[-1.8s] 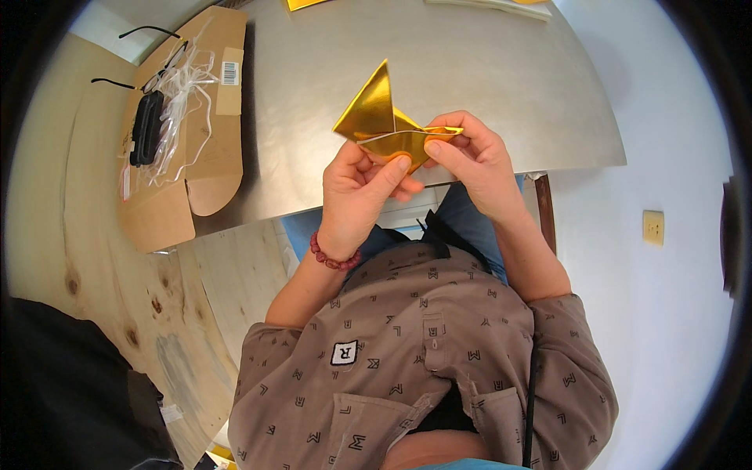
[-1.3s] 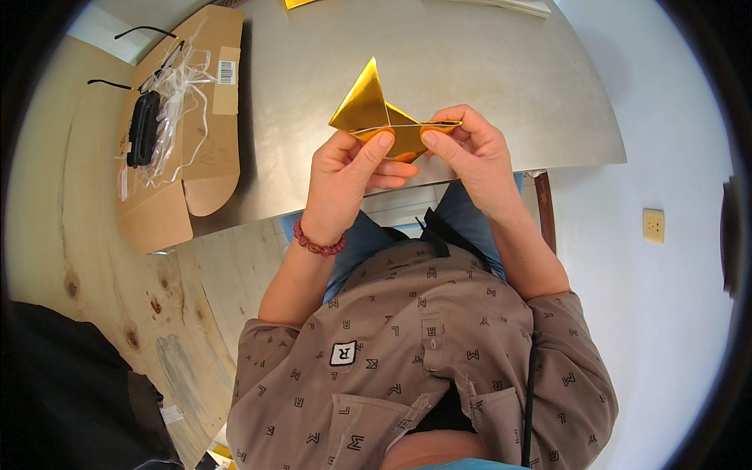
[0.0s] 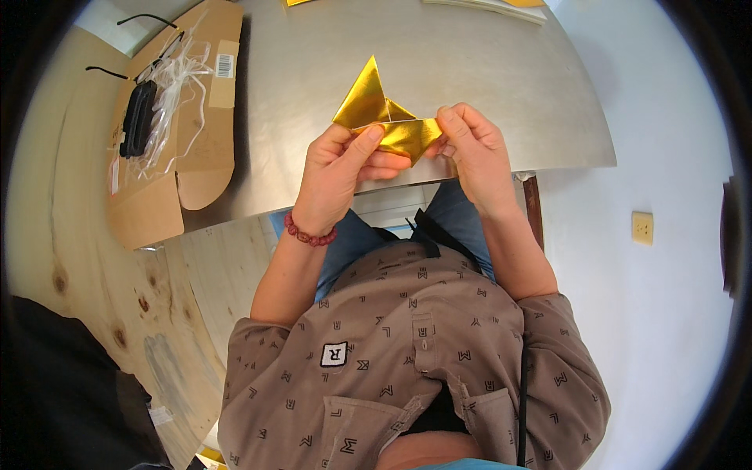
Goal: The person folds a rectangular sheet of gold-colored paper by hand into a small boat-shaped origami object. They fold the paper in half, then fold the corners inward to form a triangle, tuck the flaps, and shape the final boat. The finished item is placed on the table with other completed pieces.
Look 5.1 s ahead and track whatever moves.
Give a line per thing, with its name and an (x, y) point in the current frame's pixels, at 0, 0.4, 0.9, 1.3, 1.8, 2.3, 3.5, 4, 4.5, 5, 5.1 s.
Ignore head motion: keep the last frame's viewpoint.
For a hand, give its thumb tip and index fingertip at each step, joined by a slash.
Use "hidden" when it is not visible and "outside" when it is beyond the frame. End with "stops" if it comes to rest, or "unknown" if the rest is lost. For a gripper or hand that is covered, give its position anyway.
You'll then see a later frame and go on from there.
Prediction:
left hand: (370, 127)/(385, 126) (375, 124)/(386, 123) (367, 122)/(383, 123) (363, 122)/(380, 118) (362, 115)/(377, 121) (354, 113)/(371, 119) (363, 116)/(374, 120) (341, 113)/(369, 111) (340, 118)/(371, 113) (348, 124)/(379, 123) (349, 125)/(380, 125)
right hand: (440, 111)/(430, 126) (425, 128)/(421, 125) (430, 126)/(425, 127) (440, 120)/(428, 129) (420, 135)/(412, 130) (405, 150)/(407, 140) (401, 138)/(405, 120) (417, 128)/(428, 132) (410, 139)/(421, 137) (415, 137)/(411, 135) (415, 137)/(412, 139)

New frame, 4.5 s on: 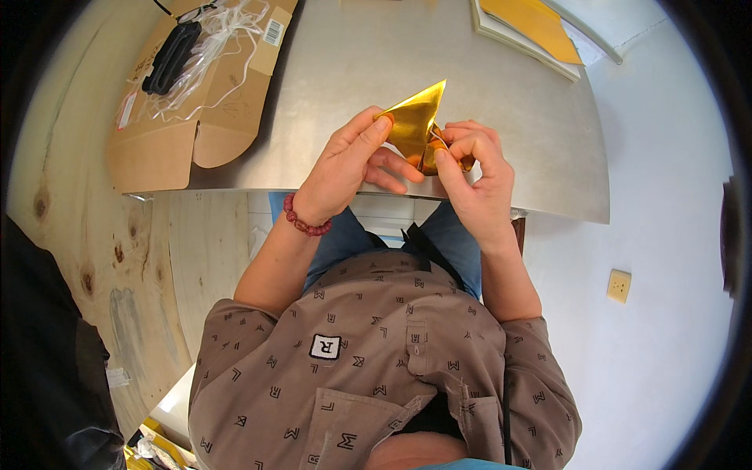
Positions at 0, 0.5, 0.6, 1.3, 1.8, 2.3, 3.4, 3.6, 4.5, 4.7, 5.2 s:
gold foil origami boat: (424, 132) (431, 140) (431, 142) (426, 147) (419, 139) (410, 118) (408, 119) (411, 119) (394, 127) (388, 130) (429, 167)
left hand: (379, 117)/(406, 121) (385, 124)/(412, 132) (387, 126)/(413, 134) (395, 133)/(409, 136) (418, 162)/(417, 142) (423, 157)/(415, 135) (424, 156)/(413, 141) (422, 159)/(411, 142) (407, 167)/(398, 146) (399, 173)/(396, 151) (372, 172)/(420, 183)
right hand: (436, 155)/(448, 156) (441, 154)/(438, 152) (442, 154)/(439, 155) (434, 168)/(433, 153) (431, 154)/(434, 146) (436, 148)/(439, 137) (429, 146)/(436, 147) (434, 140)/(439, 144) (432, 139)/(433, 151) (465, 127)/(457, 138) (450, 151)/(440, 134)

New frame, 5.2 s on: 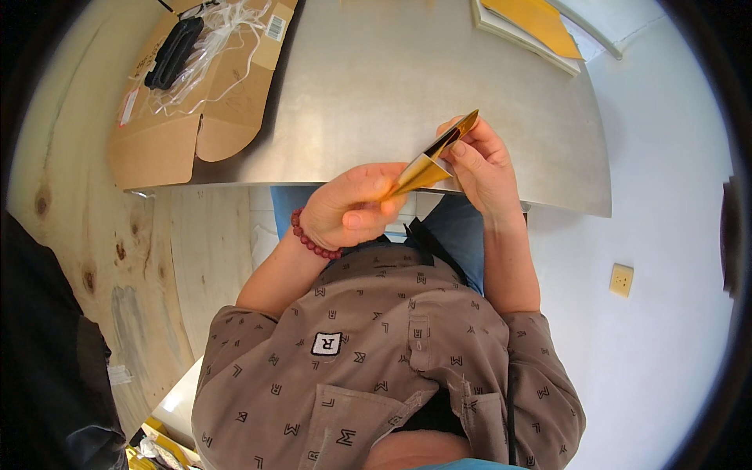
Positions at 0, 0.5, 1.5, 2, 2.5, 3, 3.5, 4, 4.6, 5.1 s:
gold foil origami boat: (432, 159) (416, 147) (415, 152) (418, 146) (411, 129) (405, 128) (412, 127) (413, 113) (416, 121) (414, 128)
left hand: (377, 164)/(424, 175) (381, 131)/(401, 126) (375, 115)/(413, 126) (407, 149)/(411, 126) (416, 156)/(418, 131) (428, 167)/(428, 141) (435, 172)/(435, 140) (405, 156)/(401, 170) (407, 171)/(409, 111) (403, 178)/(408, 113)
right hand: (453, 144)/(444, 127) (456, 129)/(443, 132) (441, 139)/(445, 146) (451, 132)/(450, 141) (444, 145)/(449, 154) (433, 147)/(447, 159) (435, 137)/(447, 160) (433, 115)/(437, 100) (427, 164)/(428, 119) (428, 183)/(427, 130)

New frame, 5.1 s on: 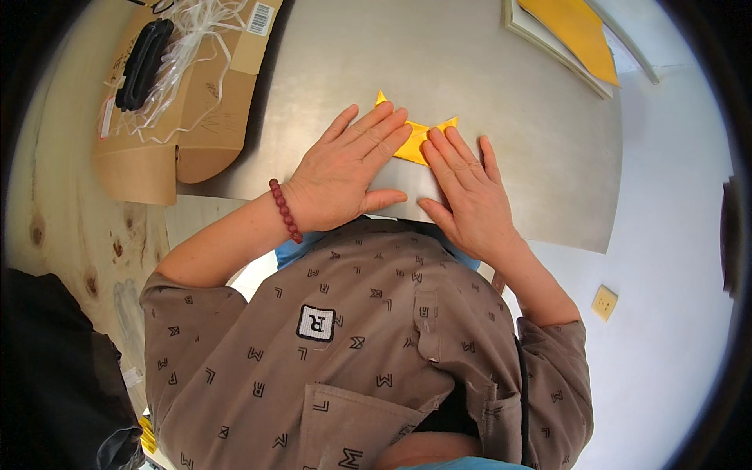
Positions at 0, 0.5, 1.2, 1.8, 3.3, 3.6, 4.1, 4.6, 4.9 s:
left hand: (395, 195)/(409, 126) (410, 185)/(415, 122) (404, 201)/(420, 133) (369, 191)/(403, 150) (410, 175)/(388, 103) (402, 171)/(386, 103) (426, 225)/(432, 150) (426, 225)/(435, 165) (421, 224)/(435, 167)
right hand: (422, 200)/(428, 145) (427, 181)/(432, 137) (426, 194)/(417, 149) (423, 195)/(416, 149) (420, 201)/(418, 148) (420, 200)/(418, 147) (430, 195)/(430, 150) (441, 172)/(449, 133) (440, 166)/(450, 128)

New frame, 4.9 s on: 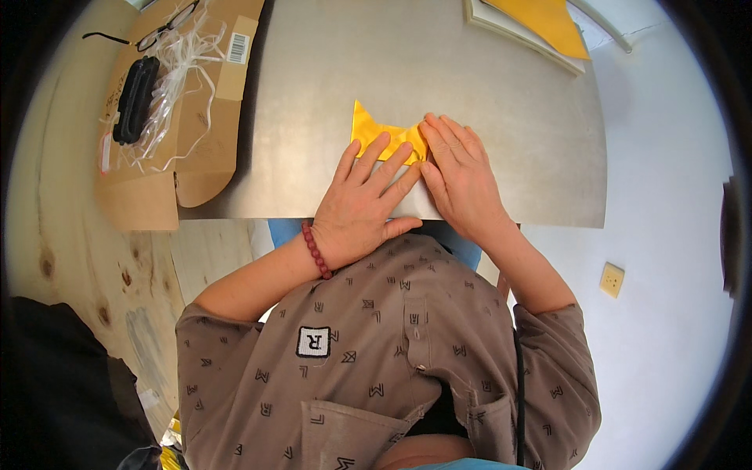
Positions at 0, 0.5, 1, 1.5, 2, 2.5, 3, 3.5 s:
gold foil origami boat: (390, 140) (389, 183) (390, 154) (397, 153) (400, 162) (391, 164) (381, 146) (377, 74)
left hand: (413, 223)/(418, 167) (393, 213)/(400, 189) (324, 113)/(340, 106) (357, 123)/(362, 116) (365, 121)/(371, 114) (356, 111)/(373, 113) (337, 87)/(357, 93) (332, 70)/(355, 62)
right hand: (424, 165)/(428, 127) (465, 152)/(461, 124) (424, 173)/(413, 145) (427, 156)/(428, 156) (435, 157)/(444, 163) (419, 173)/(419, 160) (410, 150)/(411, 143) (416, 79)/(407, 77)

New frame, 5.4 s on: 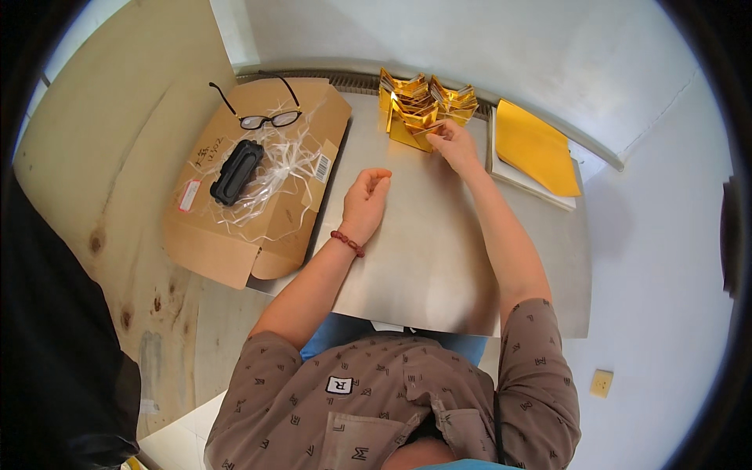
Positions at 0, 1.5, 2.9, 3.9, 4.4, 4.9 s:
gold paper sheet with white back: (535, 147) (540, 146) (534, 146) (505, 242) (445, 232) (433, 241)
left hand: (385, 180)/(387, 175) (387, 183)/(390, 177) (384, 183)/(388, 179) (456, 253)/(454, 229) (397, 234)/(395, 228) (381, 245)/(375, 217)
right hand: (426, 137)/(430, 130) (519, 165)/(521, 152) (547, 175)/(548, 173) (554, 202)/(552, 186) (488, 246)/(485, 223) (449, 302)/(445, 268)

